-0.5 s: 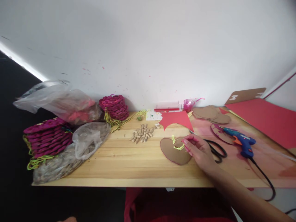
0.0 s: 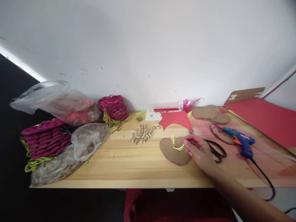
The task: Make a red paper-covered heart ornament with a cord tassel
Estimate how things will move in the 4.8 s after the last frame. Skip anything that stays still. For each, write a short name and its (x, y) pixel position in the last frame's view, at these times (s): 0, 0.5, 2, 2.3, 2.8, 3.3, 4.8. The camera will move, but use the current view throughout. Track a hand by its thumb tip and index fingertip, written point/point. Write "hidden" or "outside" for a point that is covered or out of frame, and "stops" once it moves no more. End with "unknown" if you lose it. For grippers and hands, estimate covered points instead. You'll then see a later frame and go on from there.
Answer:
black smartphone: hidden (90, 176) (103, 154) (103, 153) stops
yellow cord: (179, 147) (178, 148) (178, 148) (179, 148) (174, 136) (173, 126) (171, 134)
right hand: (183, 140)/(183, 143) (182, 140)/(184, 143) (183, 142)/(184, 144) (183, 140)/(185, 143) (173, 124)/(174, 128) (177, 117)/(178, 121) (175, 122)/(175, 123)

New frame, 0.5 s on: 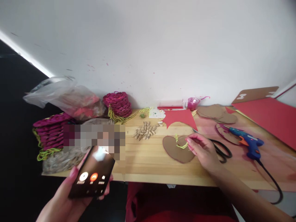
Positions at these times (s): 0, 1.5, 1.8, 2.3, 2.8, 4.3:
black smartphone: (96, 168) (107, 149) (107, 147) stops
yellow cord: (181, 146) (182, 146) (183, 145) (178, 133) (177, 124) (175, 132)
left hand: (82, 164)/(98, 160) (114, 159)/(90, 146) (113, 158)/(86, 145) (172, 116)/(172, 117) (177, 115)/(173, 120) (186, 127)/(180, 125)
right hand: (186, 138)/(188, 141) (187, 140)/(188, 142) (187, 138)/(188, 141) (178, 121)/(178, 125) (182, 115)/(183, 119) (179, 120)/(179, 121)

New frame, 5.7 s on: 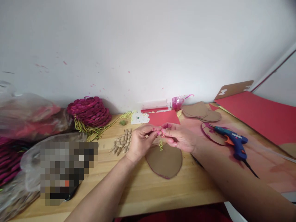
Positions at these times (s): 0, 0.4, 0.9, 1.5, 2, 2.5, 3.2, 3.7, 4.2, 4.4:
yellow cord: (160, 141) (160, 142) (158, 141) (160, 141) (157, 140) (155, 138) (158, 143) (158, 142) (159, 148) (157, 142)
left hand: (160, 131)/(161, 131) (160, 132)/(158, 133) (162, 132)/(158, 133) (164, 134)/(159, 131) (154, 123)/(151, 127) (145, 122)/(147, 126) (166, 133)/(162, 134) (163, 130)/(157, 132) (169, 140)/(165, 142) (162, 129)/(158, 131)
right hand: (161, 131)/(162, 131) (159, 132)/(161, 131) (161, 131)/(163, 132) (162, 128)/(163, 132) (159, 129)/(162, 133) (163, 127)/(166, 131) (161, 125)/(162, 129) (160, 127)/(161, 128) (167, 121)/(168, 122) (165, 121)/(167, 121)

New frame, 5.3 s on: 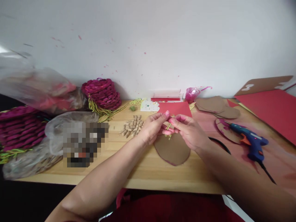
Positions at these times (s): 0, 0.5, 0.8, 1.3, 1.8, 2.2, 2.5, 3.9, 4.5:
yellow cord: (169, 128) (168, 127) (168, 127) (168, 134) (167, 134) (167, 135) (167, 135) (171, 129) (170, 130)
left hand: (171, 111)/(172, 119) (171, 111)/(171, 120) (170, 112)/(172, 122) (179, 118)/(173, 123) (178, 119)/(174, 124) (176, 120)/(174, 125) (180, 119)/(174, 128) (166, 106)/(166, 115) (169, 109)/(168, 113)
right hand: (170, 119)/(172, 124) (170, 118)/(172, 119) (169, 118)/(171, 122) (173, 116)/(176, 118) (174, 116)/(179, 117) (175, 116)/(179, 118) (178, 114)/(181, 115) (175, 117)/(176, 118) (175, 116)/(175, 118)

